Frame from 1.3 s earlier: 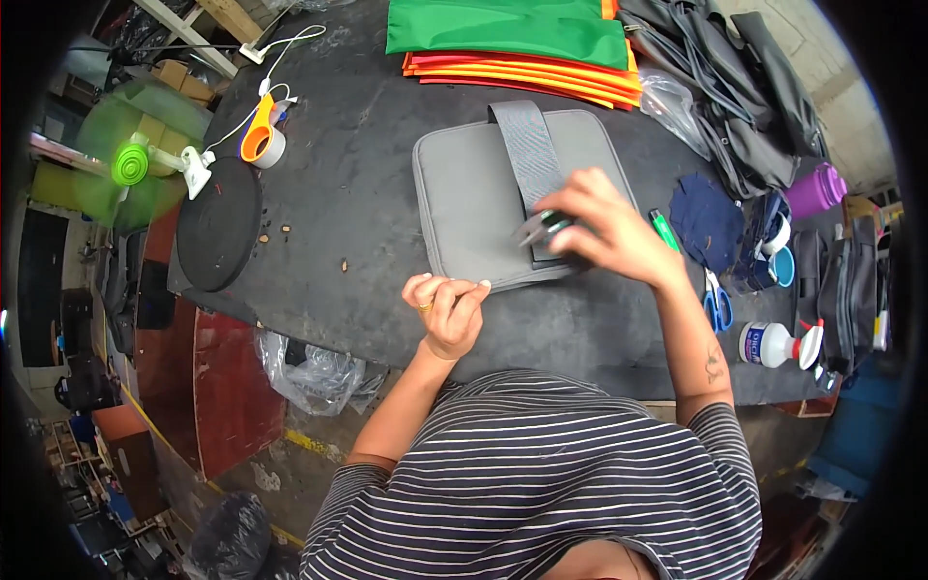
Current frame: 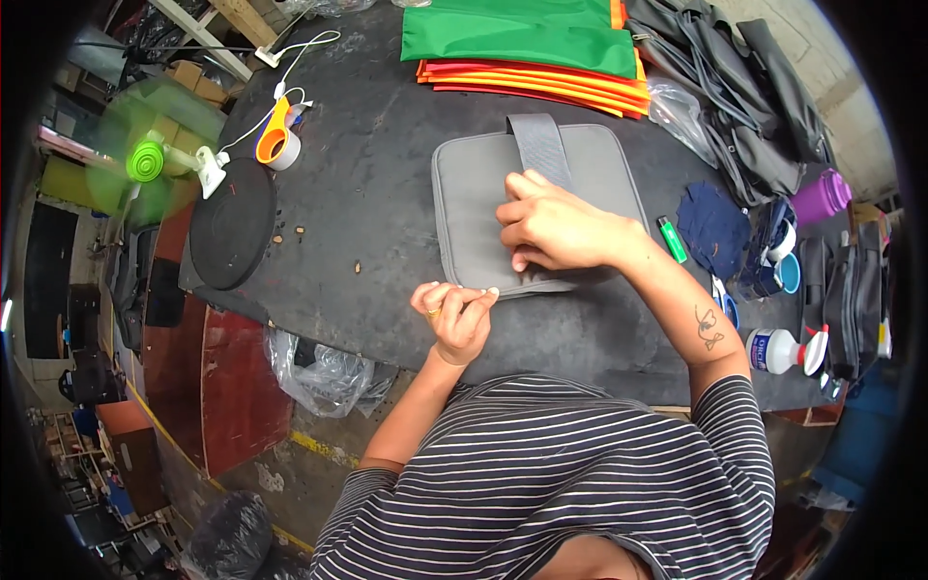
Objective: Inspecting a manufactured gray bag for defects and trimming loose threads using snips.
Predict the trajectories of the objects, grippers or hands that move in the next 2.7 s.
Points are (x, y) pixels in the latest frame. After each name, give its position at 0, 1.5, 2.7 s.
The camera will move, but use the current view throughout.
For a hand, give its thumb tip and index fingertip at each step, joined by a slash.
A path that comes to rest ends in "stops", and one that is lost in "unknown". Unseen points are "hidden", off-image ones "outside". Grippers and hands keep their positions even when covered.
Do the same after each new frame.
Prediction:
left hand: (489, 291)/(493, 297) (499, 277)/(495, 294) (505, 272)/(501, 288)

